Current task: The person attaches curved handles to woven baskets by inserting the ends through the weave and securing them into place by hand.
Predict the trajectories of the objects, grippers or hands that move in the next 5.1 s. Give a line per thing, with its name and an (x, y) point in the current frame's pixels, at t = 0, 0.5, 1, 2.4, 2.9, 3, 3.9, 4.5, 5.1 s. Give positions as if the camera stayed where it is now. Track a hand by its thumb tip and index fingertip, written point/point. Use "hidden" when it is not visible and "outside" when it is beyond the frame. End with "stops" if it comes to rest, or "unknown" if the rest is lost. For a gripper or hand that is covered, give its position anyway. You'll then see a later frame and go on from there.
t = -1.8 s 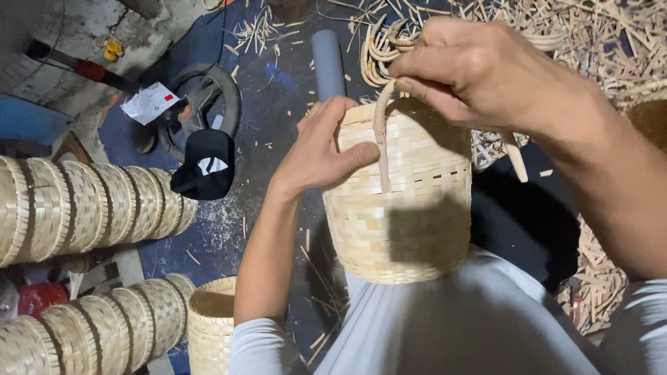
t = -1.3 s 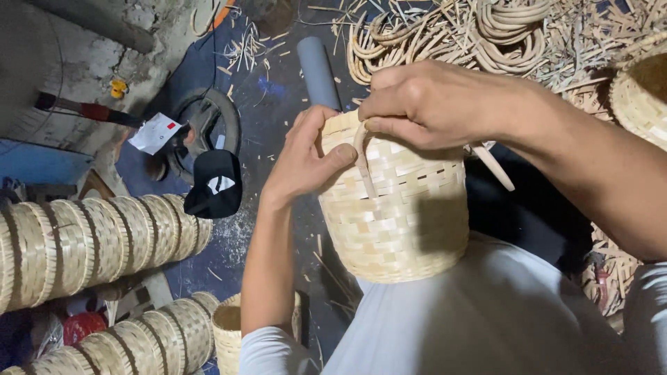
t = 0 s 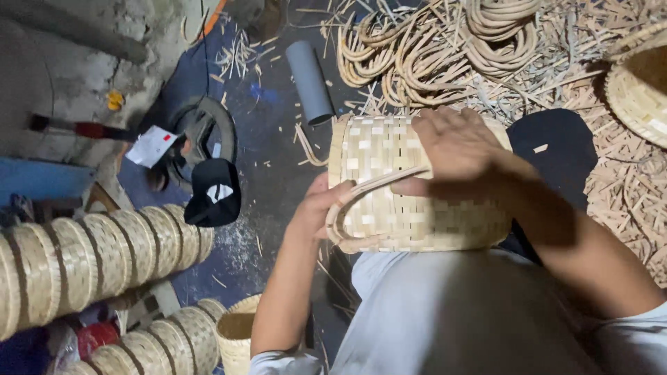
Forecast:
woven bamboo basket: (419, 184) (420, 186) (421, 185) (420, 187) (411, 182) (415, 175) (372, 208) (385, 200) (385, 199)
curved rattan handle: (332, 217) (333, 219) (336, 218) (339, 221) (324, 222) (329, 205) (336, 131) (355, 119) (359, 117)
left hand: (346, 185)/(362, 166) (350, 186)/(366, 169) (357, 180)/(367, 169) (345, 177)/(362, 166) (324, 181)/(346, 179) (318, 203)/(337, 192) (321, 136)/(328, 123) (344, 124)/(353, 116) (343, 121)/(352, 115)
right hand: (400, 189)/(417, 117) (401, 193)/(422, 120) (399, 197)/(423, 117) (387, 196)/(422, 126) (443, 144)/(442, 107) (448, 135)/(447, 104) (402, 181)/(367, 102) (414, 176)/(390, 101) (410, 172)/(388, 102)

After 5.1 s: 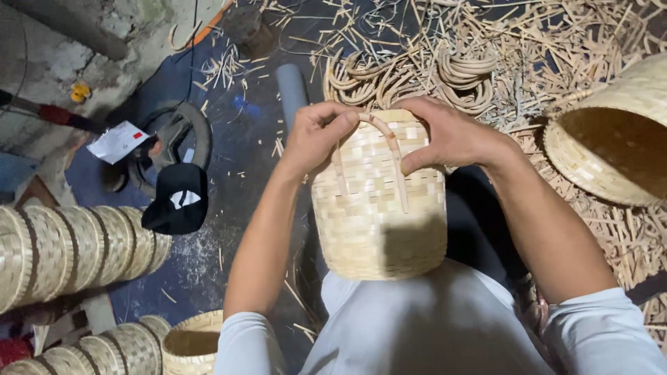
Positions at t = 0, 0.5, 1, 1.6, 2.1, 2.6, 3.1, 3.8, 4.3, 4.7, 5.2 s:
woven bamboo basket: (379, 196) (387, 199) (383, 199) (390, 204) (398, 201) (403, 198) (416, 193) (420, 198) (413, 200) (413, 204) (412, 191)
curved rattan handle: (368, 118) (376, 121) (371, 112) (360, 116) (369, 113) (377, 111) (382, 114) (405, 117) (407, 121) (409, 120) (412, 107)
left hand: (354, 118)/(361, 115) (362, 122)/(369, 117) (358, 109)/(374, 122) (344, 106)/(369, 110) (355, 110)/(381, 105) (362, 105)/(385, 106) (365, 117)/(398, 105) (396, 112)/(412, 112) (396, 102)/(405, 116) (398, 100)/(401, 122) (409, 96)/(401, 110)
right hand: (406, 173)/(393, 112) (416, 181)/(403, 117) (384, 128)/(393, 117) (362, 120)/(374, 111) (377, 117)/(387, 108) (382, 116)/(390, 104) (386, 117)/(400, 106) (411, 120)/(420, 115) (415, 134)/(430, 133) (417, 130)/(437, 135) (427, 123)/(444, 132)

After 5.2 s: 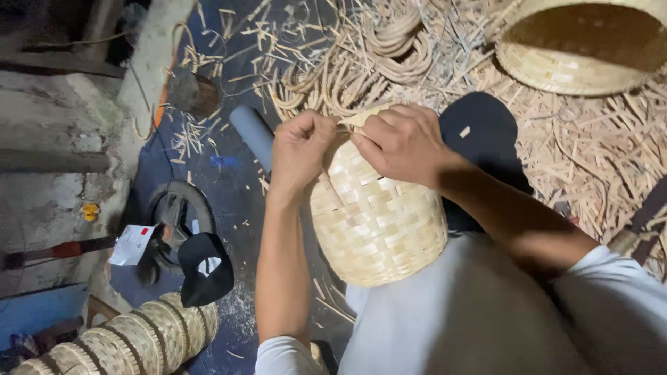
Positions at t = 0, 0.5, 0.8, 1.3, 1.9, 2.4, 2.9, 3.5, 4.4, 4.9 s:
woven bamboo basket: (377, 200) (388, 181) (372, 176) (326, 169) (433, 155) (421, 169) (415, 172) (416, 159) (412, 169) (345, 175)
curved rattan handle: (342, 127) (297, 187) (282, 206) (243, 202) (362, 220) (367, 219) (363, 217) (346, 207) (349, 221) (286, 249)
left hand: (335, 119)/(336, 133) (289, 188)/(292, 176) (278, 216)/(276, 199) (232, 209)/(233, 200) (369, 222)/(358, 224) (373, 218)/(363, 217) (367, 215)/(362, 219) (384, 225)/(333, 198) (313, 190)/(344, 173) (273, 225)/(282, 219)
right hand: (361, 136)/(379, 136) (422, 141)/(400, 107) (392, 132)/(366, 100) (402, 124)/(378, 96) (483, 93)/(457, 75) (456, 114)/(431, 101) (443, 120)/(419, 112) (432, 90)/(413, 90) (432, 102)/(413, 102) (407, 90)/(396, 78)

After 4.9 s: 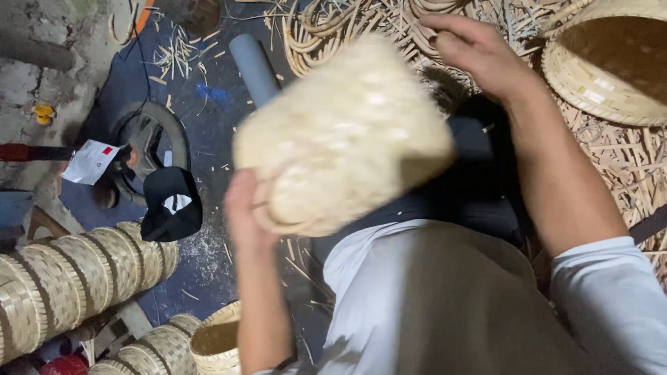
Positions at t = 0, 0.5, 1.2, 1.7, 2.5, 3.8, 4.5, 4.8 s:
woven bamboo basket: (342, 138) (192, 213) (243, 191) (261, 181) (276, 185) (273, 193) (356, 189) (365, 198)
curved rattan handle: (263, 206) (202, 292) (227, 293) (234, 277) hidden hidden hidden hidden
curved rattan handle: hidden hidden (353, 155) (347, 101) (309, 119) (374, 95) (340, 84) (361, 90)
left hand: (251, 178)/(262, 173) (158, 270)/(164, 264) (178, 270)/(181, 243) (185, 251)/(185, 220) (206, 203)/(196, 187) (200, 175)/(201, 177) (317, 142)/(314, 115) (336, 149)/(331, 111)
right hand: (438, 55)/(426, 35) (362, 170)/(369, 170) (367, 164)/(368, 162) (348, 130)/(337, 114) (339, 202)/(302, 146) (389, 87)/(379, 84) (346, 83)/(333, 76) (364, 90)/(352, 84)

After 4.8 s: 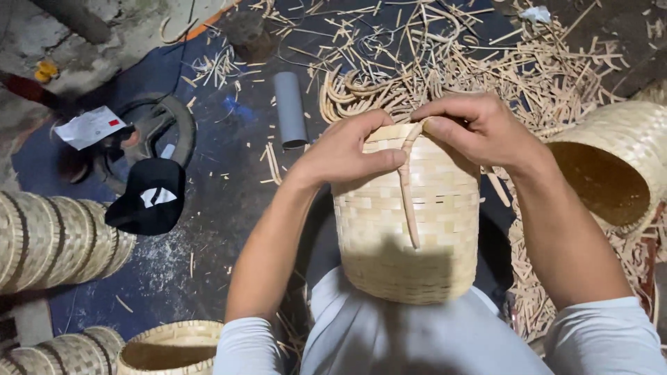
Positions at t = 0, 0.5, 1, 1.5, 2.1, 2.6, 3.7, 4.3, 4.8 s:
woven bamboo basket: (406, 211) (414, 211) (417, 208) (427, 207) (423, 204) (423, 207) (434, 213) (428, 199) (426, 200)
curved rattan handle: (425, 124) (443, 130) (453, 129) (459, 128) (482, 107) (493, 97) (433, 132) (428, 123) (426, 124)
left hand: (400, 159)/(396, 132) (416, 162)/(409, 136) (429, 165)/(421, 131) (429, 179)/(427, 121) (424, 178)/(419, 121) (428, 188)/(423, 122) (425, 168)/(425, 123) (413, 119)/(415, 114) (418, 119)/(420, 117)
right hand: (429, 124)/(418, 118) (449, 131)/(439, 120) (459, 129)/(451, 121) (462, 128)/(454, 121) (484, 106)/(476, 104) (499, 95)/(503, 92) (442, 134)/(435, 123) (449, 187)/(453, 107) (441, 192)/(451, 118)

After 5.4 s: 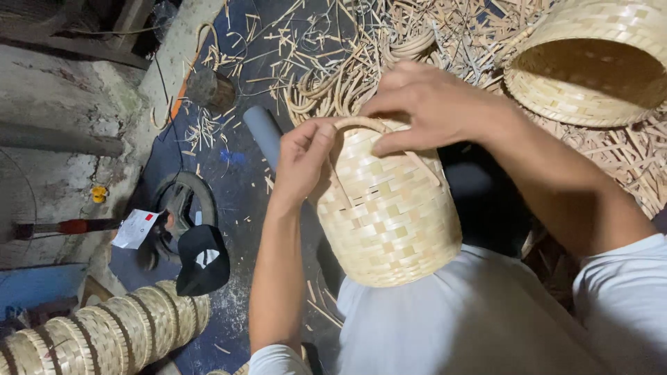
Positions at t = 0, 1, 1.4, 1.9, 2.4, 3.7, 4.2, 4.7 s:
woven bamboo basket: (386, 203) (380, 206) (390, 205) (395, 202) (395, 175) (437, 185) (418, 175) (424, 166)
curved rattan handle: (354, 122) (321, 145) (345, 138) (362, 135) (330, 123) (345, 210) (332, 182) (335, 168)
left hand: (330, 128)/(342, 126) (309, 140)/(333, 135) (331, 125)/(357, 127) (352, 111)/(350, 137) (327, 131)/(330, 116) (350, 213)/(342, 208) (335, 180)/(337, 190) (346, 175)/(335, 155)
right hand: (382, 151)/(368, 114) (323, 147)/(326, 135) (351, 141)/(354, 128) (371, 145)/(391, 148) (421, 129)/(421, 99) (423, 162)/(384, 123) (441, 106)/(424, 78) (468, 104)/(453, 92)

